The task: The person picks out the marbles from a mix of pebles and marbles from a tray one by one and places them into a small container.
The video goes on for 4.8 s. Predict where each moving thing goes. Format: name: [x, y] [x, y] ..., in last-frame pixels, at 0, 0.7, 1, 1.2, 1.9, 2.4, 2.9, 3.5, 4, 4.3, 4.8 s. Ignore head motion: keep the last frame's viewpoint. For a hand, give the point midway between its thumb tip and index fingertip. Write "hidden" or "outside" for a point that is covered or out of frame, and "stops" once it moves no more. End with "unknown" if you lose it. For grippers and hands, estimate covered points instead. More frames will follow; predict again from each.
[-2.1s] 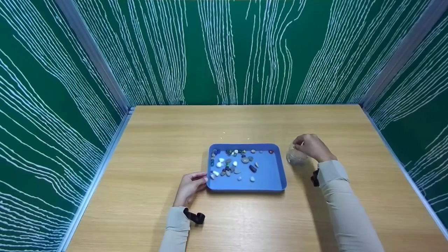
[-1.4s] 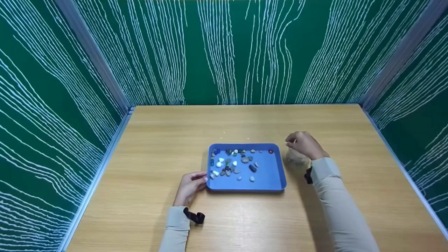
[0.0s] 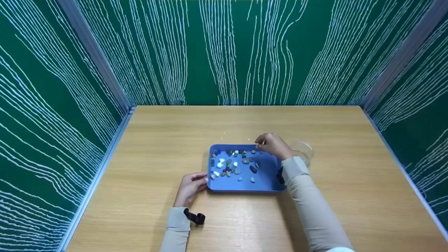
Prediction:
greenish glass marble: [237, 155] [237, 155] hidden hidden hidden [237, 156] [237, 156] [239, 155] [242, 154] [246, 152] [253, 149]
right hand: [265, 143] [252, 147] [248, 149] [246, 150] [244, 152] [245, 155] [246, 156] [248, 155] [250, 152] [254, 150] [261, 148]

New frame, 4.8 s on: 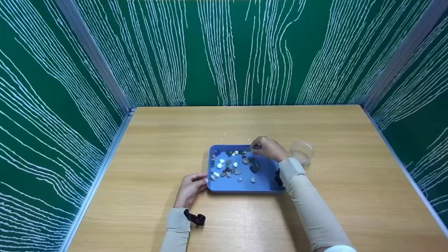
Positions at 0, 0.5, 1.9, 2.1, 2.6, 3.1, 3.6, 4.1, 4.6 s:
greenish glass marble: [253, 150] [263, 148] [293, 148] [295, 149] [296, 150] hidden hidden hidden hidden
right hand: [261, 149] [271, 146] [302, 147] [304, 147] [306, 147] [307, 148] [306, 148] [298, 145] [283, 142]

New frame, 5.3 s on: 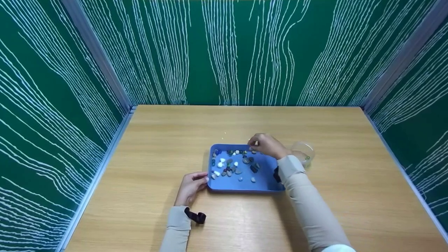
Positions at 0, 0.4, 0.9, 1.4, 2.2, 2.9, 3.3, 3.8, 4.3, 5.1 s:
light green glass marble: [229, 165] [229, 165] [229, 165] [229, 165] [228, 165] [231, 163] [234, 158] [242, 155] [252, 151] [271, 150]
right hand: [258, 146] [247, 150] [239, 156] [236, 162] [236, 163] [239, 161] [242, 158] [250, 155] [261, 151] [278, 149]

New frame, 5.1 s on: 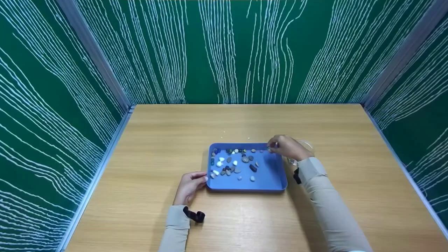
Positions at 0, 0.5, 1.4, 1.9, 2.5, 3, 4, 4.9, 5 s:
light green glass marble: [270, 149] [277, 149] [292, 149] [295, 150] hidden hidden hidden hidden hidden
right hand: [278, 148] [286, 148] [301, 148] [306, 148] [304, 147] [295, 144] [267, 140] [249, 144] [247, 145]

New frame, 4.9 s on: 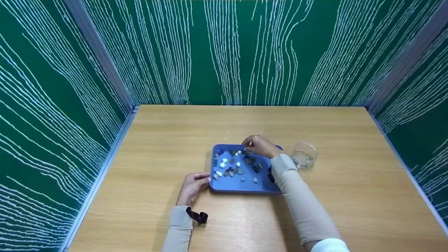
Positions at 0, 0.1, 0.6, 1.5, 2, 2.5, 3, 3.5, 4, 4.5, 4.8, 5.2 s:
dark glass marble: [237, 155] [237, 155] hidden hidden [235, 156] [236, 156] [239, 155] [244, 153] [250, 151] [259, 149] [264, 148] [276, 147]
right hand: [252, 146] [250, 147] [245, 149] [241, 153] [243, 155] [244, 156] [247, 155] [252, 153] [259, 150] [269, 148] [273, 147] [284, 146]

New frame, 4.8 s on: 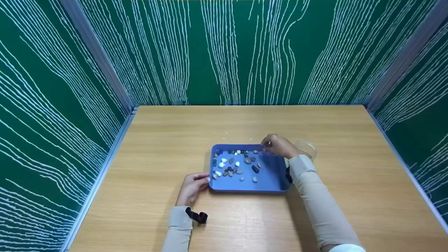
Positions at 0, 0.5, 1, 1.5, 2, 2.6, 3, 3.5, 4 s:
dark glass marble: [263, 147] [275, 147] [284, 145] [293, 146] [297, 148] [299, 149] hidden hidden hidden
right hand: [272, 146] [283, 145] [293, 145] [303, 146] [307, 148] [308, 147] [309, 147] [307, 146] [301, 144]

